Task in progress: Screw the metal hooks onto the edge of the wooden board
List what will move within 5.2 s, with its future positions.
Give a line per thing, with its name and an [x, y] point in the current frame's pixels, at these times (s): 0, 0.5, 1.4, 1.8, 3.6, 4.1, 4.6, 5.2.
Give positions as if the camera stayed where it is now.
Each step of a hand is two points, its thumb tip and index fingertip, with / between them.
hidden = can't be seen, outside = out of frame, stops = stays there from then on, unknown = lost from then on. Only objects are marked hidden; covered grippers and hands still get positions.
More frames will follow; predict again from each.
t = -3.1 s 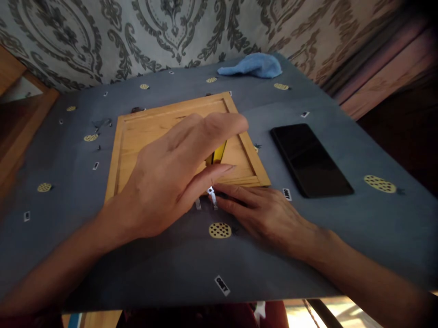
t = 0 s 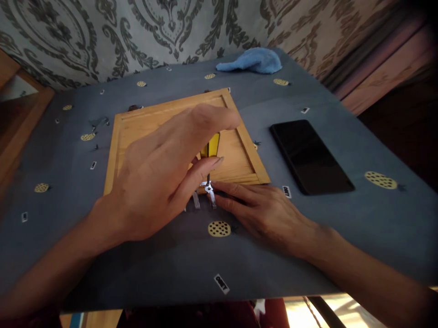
yellow and black screwdriver: [211, 149] [213, 150] [217, 155] [220, 159] [166, 110] [191, 181] [187, 190] [186, 192]
left hand: [215, 156]/[234, 125] [208, 156]/[246, 132] [214, 159]/[244, 125] [214, 157]/[248, 129] [181, 124]/[195, 68] [182, 176]/[198, 187] [177, 182]/[192, 196] [175, 185]/[180, 194]
right hand: [232, 202]/[211, 198] [232, 201]/[211, 199] [231, 202]/[211, 199] [231, 203]/[210, 198] [236, 203]/[212, 205] stops

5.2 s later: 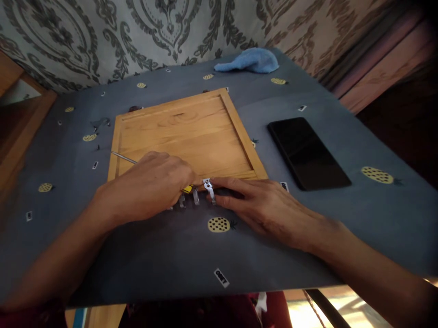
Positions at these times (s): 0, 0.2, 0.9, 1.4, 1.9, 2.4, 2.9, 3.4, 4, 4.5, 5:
yellow and black screwdriver: [186, 190] [188, 189] [189, 190] [191, 191] [190, 191] [146, 136] [177, 150] [187, 158] [189, 157] [198, 155] [207, 153]
left hand: [174, 183]/[180, 191] [175, 183]/[181, 192] [176, 183]/[183, 192] [179, 185]/[185, 193] [183, 183]/[182, 194] [190, 129]/[173, 138] [217, 139]/[197, 153] [220, 149]/[198, 164] [221, 152]/[201, 157] [214, 143]/[202, 148] [222, 154]/[220, 149]
right hand: [229, 200]/[210, 202] [232, 199]/[211, 196] stops

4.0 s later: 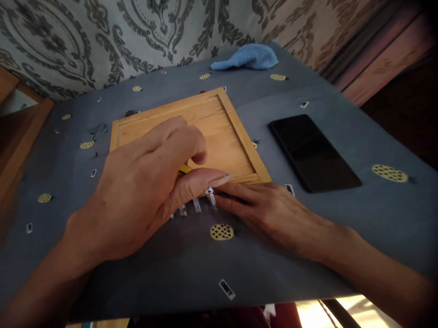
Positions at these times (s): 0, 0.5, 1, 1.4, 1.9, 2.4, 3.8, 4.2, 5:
yellow and black screwdriver: [185, 169] [194, 167] [204, 165] [204, 157] [202, 148] [213, 160] [209, 155] [200, 156] [197, 152]
left hand: [219, 164]/[198, 168] [211, 154]/[199, 158] [220, 164]/[217, 159] [221, 158]/[225, 149] [208, 153]/[207, 129] [217, 167]/[233, 151] [208, 160]/[223, 148] [206, 161]/[213, 151] [209, 156]/[230, 123]

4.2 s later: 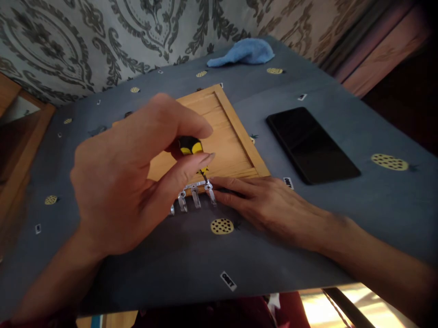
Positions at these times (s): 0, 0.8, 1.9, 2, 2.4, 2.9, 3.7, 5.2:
yellow and black screwdriver: [194, 150] [190, 147] [198, 154] [199, 155] [204, 155] [203, 150] [190, 143] [202, 154]
left hand: [200, 155]/[206, 145] [202, 150]/[217, 116] [219, 156]/[210, 133] [220, 158]/[215, 140] [217, 158]/[235, 154] [212, 151]/[236, 138] [201, 147]/[208, 122] [206, 160]/[225, 149]

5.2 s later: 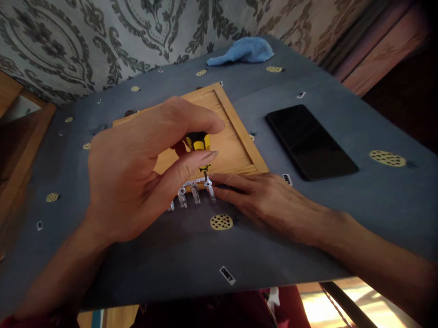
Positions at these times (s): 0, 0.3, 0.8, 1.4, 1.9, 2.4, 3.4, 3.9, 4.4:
yellow and black screwdriver: [201, 147] [203, 147] [199, 146] [192, 140] [197, 144] [202, 147] [206, 150] [202, 148] hidden
left hand: [205, 153]/[221, 139] [207, 151]/[226, 140] [206, 152]/[222, 139] [202, 148]/[215, 117] [205, 147]/[216, 132] [210, 151]/[224, 135] [214, 154]/[223, 136] [207, 156]/[222, 139] unknown

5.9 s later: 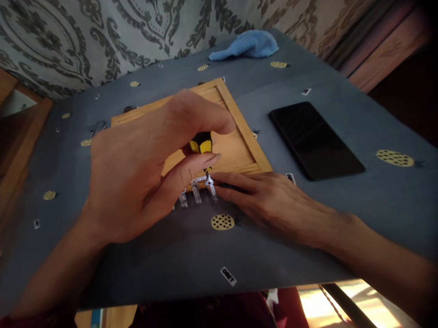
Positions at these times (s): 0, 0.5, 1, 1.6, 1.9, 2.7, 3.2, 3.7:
yellow and black screwdriver: [203, 148] [202, 145] [200, 141] [207, 144] [204, 147] [199, 143] [198, 139] [206, 147]

